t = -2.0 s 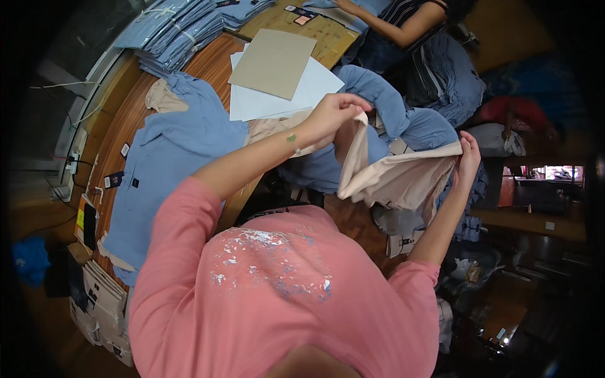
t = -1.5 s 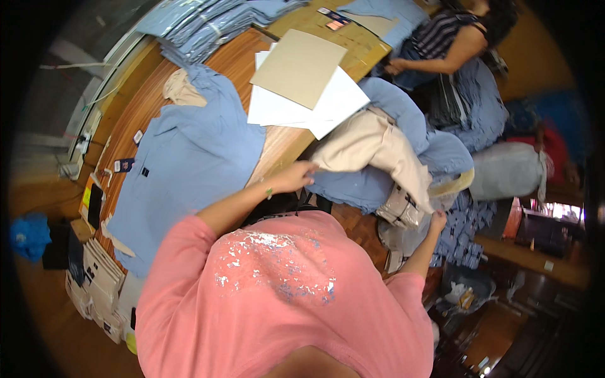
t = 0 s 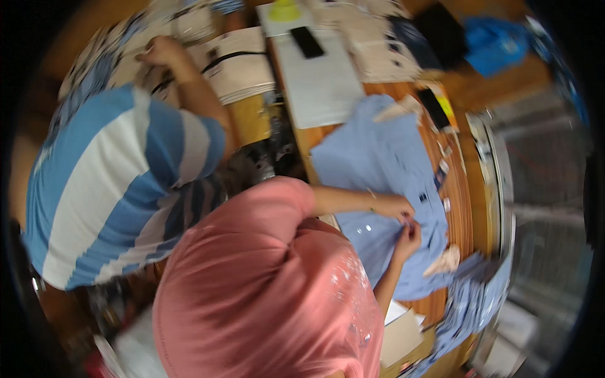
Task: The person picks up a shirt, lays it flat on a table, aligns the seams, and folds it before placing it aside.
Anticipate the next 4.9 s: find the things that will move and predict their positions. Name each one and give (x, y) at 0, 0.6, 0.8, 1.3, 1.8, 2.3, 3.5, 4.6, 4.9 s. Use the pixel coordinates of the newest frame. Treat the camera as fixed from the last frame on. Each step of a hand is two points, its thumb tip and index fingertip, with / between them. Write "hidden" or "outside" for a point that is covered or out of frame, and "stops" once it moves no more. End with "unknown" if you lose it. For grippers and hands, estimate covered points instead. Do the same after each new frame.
light blue buttoned shirt: (383, 184) (384, 206) (384, 206) (384, 206) (384, 206) (384, 206) (393, 209) (448, 222) (449, 218)
left hand: (401, 225)/(405, 221) (314, 193)/(310, 195) (283, 210)/(285, 210) (279, 208)/(279, 205) (251, 199)/(252, 196) (265, 203)/(262, 199) (412, 214)/(419, 217) (469, 208)/(472, 207) (428, 227)/(434, 223)
right hand: (407, 226)/(408, 221) (355, 292)/(352, 294) (331, 306)/(329, 307) (312, 305)/(310, 305) (308, 297)/(306, 297) (305, 305)/(306, 308) (405, 229)/(407, 231) (475, 238)/(478, 241) (438, 256)/(445, 255)

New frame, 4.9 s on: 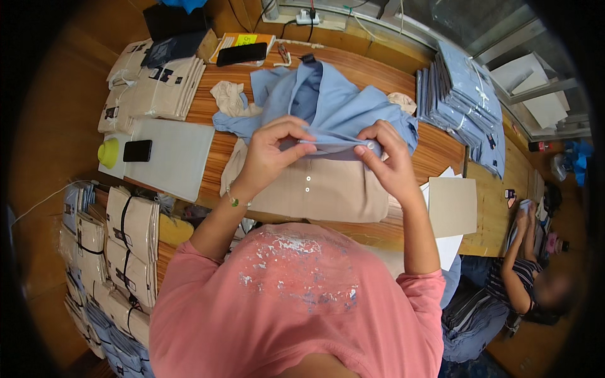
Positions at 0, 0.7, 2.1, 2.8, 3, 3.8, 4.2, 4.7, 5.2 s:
light blue buttoned shirt: (326, 112) (316, 126) (316, 133) (303, 132) (308, 143) (313, 128) (307, 128) (307, 127) (321, 101)
left hand: (312, 150)/(311, 141) (303, 172)/(302, 164) (303, 185)/(304, 175) (141, 144)/(146, 138) (124, 62)/(124, 56) (228, 156)/(221, 158) (224, 140)/(229, 146) (238, 143)/(233, 147) (180, 52)/(186, 49)
right hand: (356, 151)/(362, 140) (340, 180)/(346, 175) (335, 193)/(339, 188) (476, 186)/(473, 182) (527, 179)/(526, 170) (407, 133)/(415, 130) (413, 128)/(412, 135) (415, 132)/(416, 140) (469, 105)/(460, 93)

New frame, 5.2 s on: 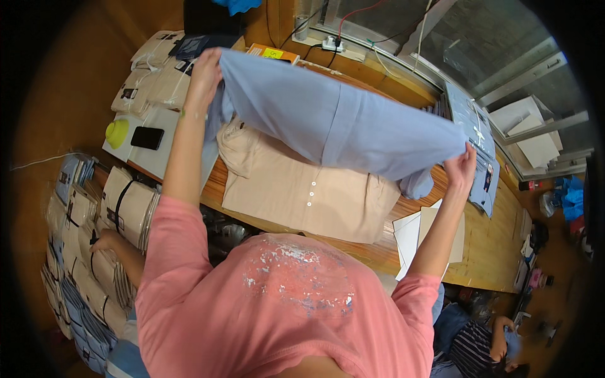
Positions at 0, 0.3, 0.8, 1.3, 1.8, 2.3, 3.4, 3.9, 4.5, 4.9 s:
light blue buttoned shirt: (336, 123) (362, 79) (319, 168) (354, 104) (319, 180) stops
left hand: (217, 51)/(223, 50) (198, 6)/(212, 1) (219, 170)/(221, 174) (207, 60)/(208, 63) (213, 195)/(212, 189) (323, 163)/(325, 157) stops
right hand: (466, 141)/(459, 131) (507, 158)/(509, 146) (391, 233)/(393, 232) (477, 169)/(485, 166) (399, 248)/(405, 241) (343, 165)/(342, 161) (334, 163)/(336, 161) stops

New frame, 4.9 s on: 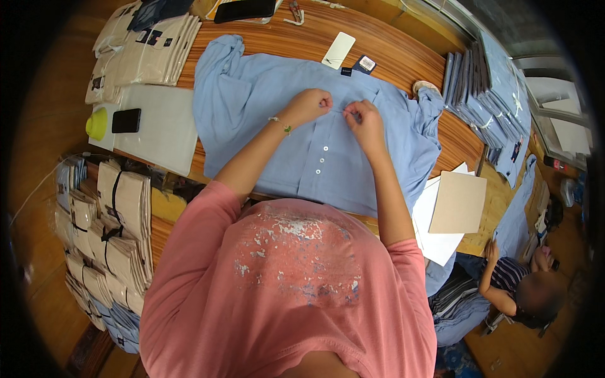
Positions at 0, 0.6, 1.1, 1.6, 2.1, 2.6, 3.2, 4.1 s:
light blue buttoned shirt: (324, 137) (323, 138) (323, 138) (322, 136) (325, 138) (325, 139) (325, 137) (387, 214)
left hand: (330, 111)/(328, 108) (336, 120)/(335, 113) (334, 117)/(332, 114) (335, 113)/(333, 106) (330, 113)/(327, 108) (331, 112)/(327, 111) (326, 112)/(323, 100) (89, 78)/(106, 58)
right hand: (344, 118)/(346, 114) (310, 157)/(321, 132) (310, 158)/(320, 132) (312, 156)/(322, 130) (346, 118)/(346, 113) (343, 116)/(346, 114) (353, 117)/(359, 113) (467, 303)/(467, 297)

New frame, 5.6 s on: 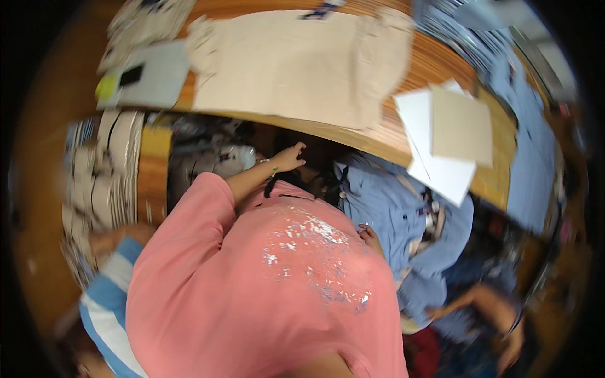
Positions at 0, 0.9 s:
left hand: (304, 164)/(303, 148) (247, 155)/(245, 154)
right hand: (360, 232)/(360, 225) (297, 103)/(291, 89)

